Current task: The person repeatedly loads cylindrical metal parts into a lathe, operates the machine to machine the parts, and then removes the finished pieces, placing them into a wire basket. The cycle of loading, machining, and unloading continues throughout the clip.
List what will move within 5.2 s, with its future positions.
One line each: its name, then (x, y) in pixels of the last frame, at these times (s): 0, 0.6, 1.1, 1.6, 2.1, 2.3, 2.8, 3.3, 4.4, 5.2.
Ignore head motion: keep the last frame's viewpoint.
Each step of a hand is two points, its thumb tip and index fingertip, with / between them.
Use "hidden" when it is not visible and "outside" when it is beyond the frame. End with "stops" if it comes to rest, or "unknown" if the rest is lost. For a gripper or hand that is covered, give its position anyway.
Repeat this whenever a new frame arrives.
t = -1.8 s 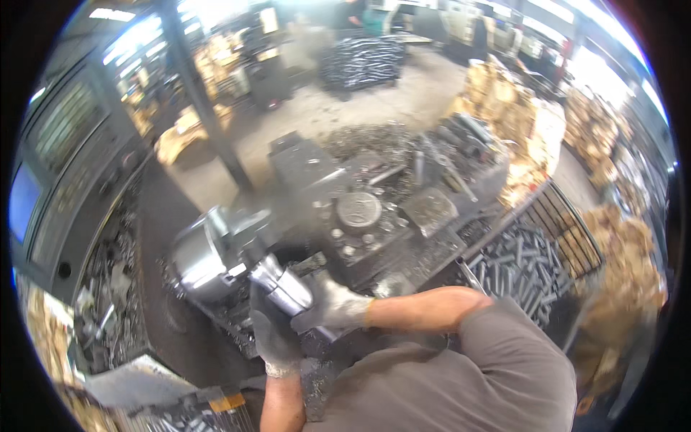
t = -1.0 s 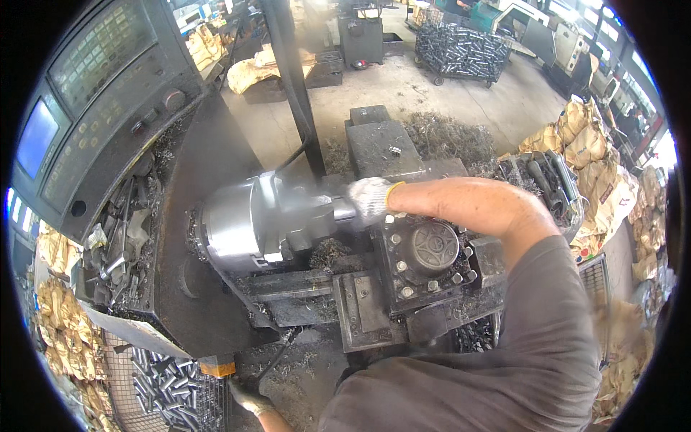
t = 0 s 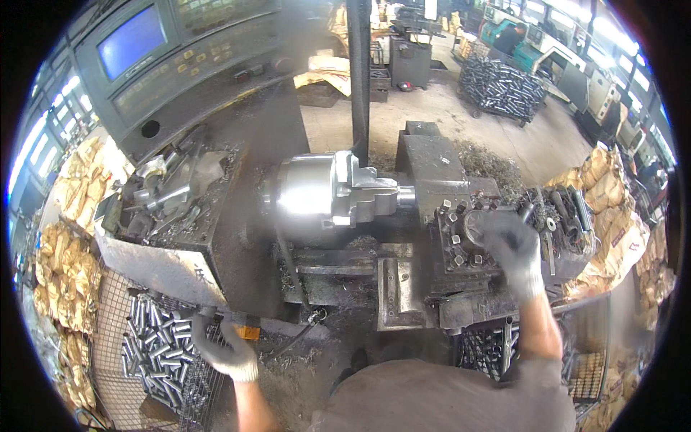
left hand: (220, 322)/(200, 315) (268, 122)/(241, 94) outside outside outside outside (132, 427)/(128, 430) (131, 429)/(129, 428) outside unknown
right hand: (489, 244)/(482, 225) (429, 337)/(423, 325) outside/(311, 428) outside outside outside (149, 368)/(147, 365) (159, 369)/(159, 367) outside unknown

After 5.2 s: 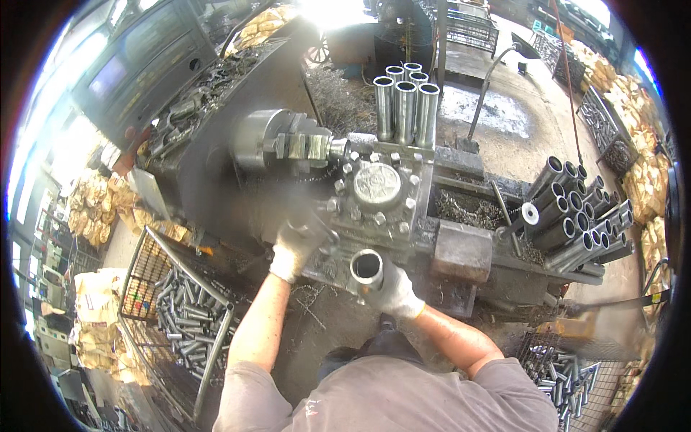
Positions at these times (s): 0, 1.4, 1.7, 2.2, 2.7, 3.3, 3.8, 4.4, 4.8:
flared steel tube: (366, 271) (377, 270) (377, 270) (377, 270) (377, 270) (377, 270) (377, 270) (326, 265) (274, 274)
flared steel tube: (338, 148) (338, 148) (338, 148) (345, 149) (356, 138) (280, 263) (310, 283) (401, 273) (372, 267)
steel half sleeve: hidden hidden hidden hidden (372, 152) (298, 268) (293, 280) (321, 273) (275, 282)
steel half sleeve: hidden hidden hidden hidden (373, 140) (310, 264) (319, 259) (329, 262) (336, 264)
left hand: (326, 237)/(314, 217) (340, 196)/(337, 191) (342, 195)/(340, 193) (282, 164)/(274, 127) (287, 148)/(288, 113) (311, 256)/(319, 259) (289, 255)/(304, 258) (338, 281)/(329, 247) (259, 247)/(285, 250)
right hand: (360, 289)/(370, 260) (403, 157)/(404, 161) (371, 130)/(367, 117) (358, 171)/(362, 154) (402, 155)/(399, 141) (293, 283)/(309, 278) (326, 314)/(337, 298) (403, 281)/(413, 266) (345, 288)/(352, 273)

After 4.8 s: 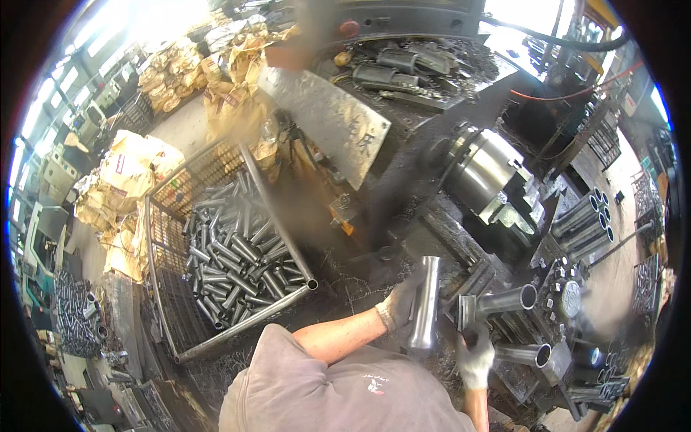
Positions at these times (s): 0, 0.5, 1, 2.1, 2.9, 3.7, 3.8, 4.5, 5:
flared steel tube: (425, 305) (453, 300) (558, 219) (531, 227) (533, 222) (533, 222) (533, 222) hidden hidden
flared steel tube: (525, 354) (525, 354) (525, 354) (525, 354) (525, 354) (518, 352) (506, 354) (211, 431) outside
steel half sleeve: (415, 309) (443, 301) (551, 220) hidden hidden hidden hidden hidden hidden
steel half sleeve: (466, 315) (464, 303) (557, 210) hidden hidden hidden hidden hidden hidden
left hand: (420, 266)/(442, 284) (445, 267)/(463, 281) (430, 255)/(436, 249) (312, 218)/(318, 227) (388, 44)/(376, 17) (359, 380)/(353, 370) (350, 383)/(346, 373) outside outside
right hand: (463, 341)/(476, 331) (457, 311)/(468, 297) (569, 254)/(575, 224) (533, 241)/(537, 225) (543, 388)/(549, 383) (498, 352)/(506, 349) (488, 350)/(490, 350) outside/(222, 424) outside

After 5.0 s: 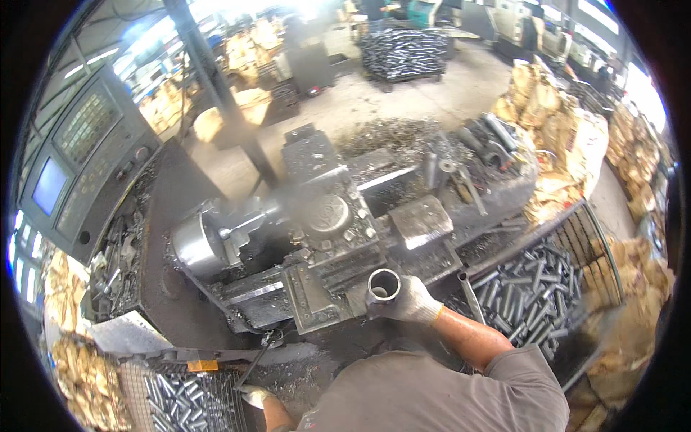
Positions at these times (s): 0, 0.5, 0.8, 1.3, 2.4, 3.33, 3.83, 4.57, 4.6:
flared steel tube: (265, 212) (265, 212) (265, 212) (265, 212) (306, 111) (295, 321) hidden hidden hidden
flared steel tube: (382, 291) (375, 280) (375, 280) (375, 280) (375, 280) (375, 280) (375, 280) (264, 336) (262, 335)
steel half sleeve: hidden hidden hidden hidden (326, 136) (290, 313) (290, 329) (266, 338) (264, 337)
steel half sleeve: hidden hidden hidden hidden (347, 135) (315, 289) (315, 289) (316, 285) (310, 285)
left hand: (240, 380)/(244, 386) (209, 380)/(213, 382) (234, 325)/(225, 324) (218, 222)/(202, 202) (207, 229)/(196, 211) (293, 298)/(306, 290) (278, 309)/(295, 304) (247, 312)/(272, 311) (244, 312)/(268, 309)
right hand: (372, 308)/(377, 287) (382, 242)/(370, 233) (296, 217)/(302, 209) (348, 128)/(347, 126) (333, 161)/(336, 129) (311, 346)/(324, 337) (456, 323)/(479, 299) (317, 307)/(324, 290) (311, 306)/(318, 289)

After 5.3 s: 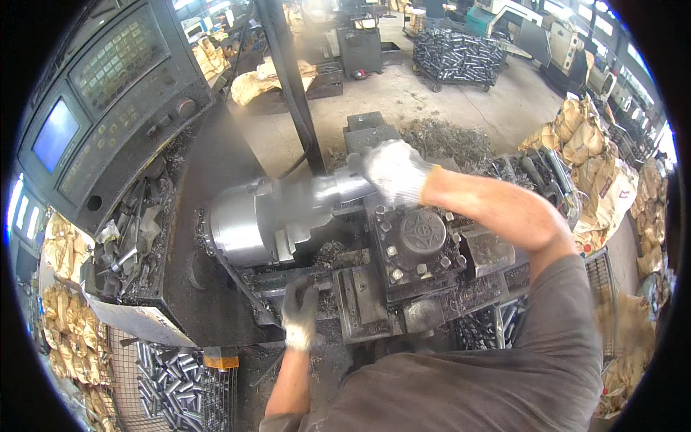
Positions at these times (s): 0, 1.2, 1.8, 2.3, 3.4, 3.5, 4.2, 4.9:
flared steel tube: (343, 188) (342, 204) (342, 204) (342, 204) hidden hidden hidden hidden
left hand: (315, 290)/(311, 285) (221, 369)/(226, 364) (174, 160)/(146, 130) (307, 344)/(295, 337) outside outside outside outside
right hand: (380, 194)/(365, 169) (349, 204)/(347, 173) (416, 331)/(411, 313) (382, 341)/(373, 330) unknown

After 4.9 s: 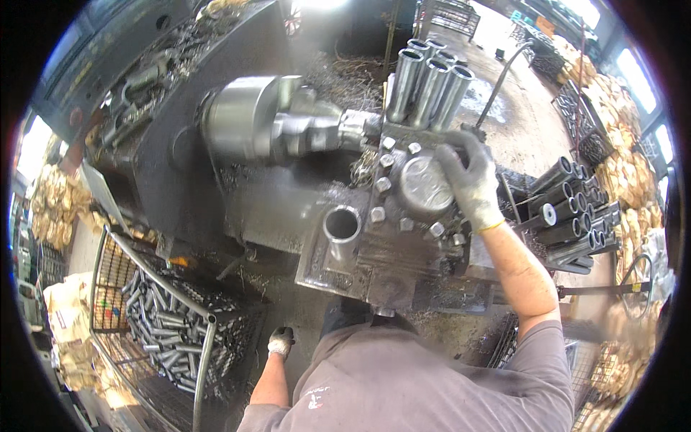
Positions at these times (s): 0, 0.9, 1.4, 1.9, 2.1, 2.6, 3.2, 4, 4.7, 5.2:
flared steel tube: (342, 232) (342, 232) (342, 232) (342, 232) (342, 232) (342, 232) (342, 232) (266, 229) (303, 239) (377, 124)
flared steel tube: (362, 125) (362, 125) (362, 125) (347, 117) (371, 133) (260, 248) (308, 294) (412, 291) stops
steel half sleeve: hidden hidden hidden hidden (378, 143) (307, 239) (298, 289) (258, 241) (299, 235) (378, 137)
steel half sleeve: hidden hidden hidden hidden (379, 129) (317, 221) (326, 254) (324, 261) (320, 238) (378, 122)
left hand: (290, 329)/(292, 330) (252, 335)/(248, 332) (251, 172)/(228, 135) (272, 124)/(260, 81) (270, 124)/(249, 90) (312, 257)/(303, 206) (290, 263)/(308, 262) (234, 202)/(271, 199) (275, 204)/(317, 208) (287, 220)/(294, 214)
right hand: (439, 149)/(449, 135) (377, 33)/(383, 11) (397, 142)/(385, 126) (362, 154)/(364, 145) (397, 152)/(401, 134) (350, 275)/(352, 217) (320, 331)/(327, 298) (316, 294)/(322, 278) (276, 267)/(303, 249) (410, 143)/(399, 121)

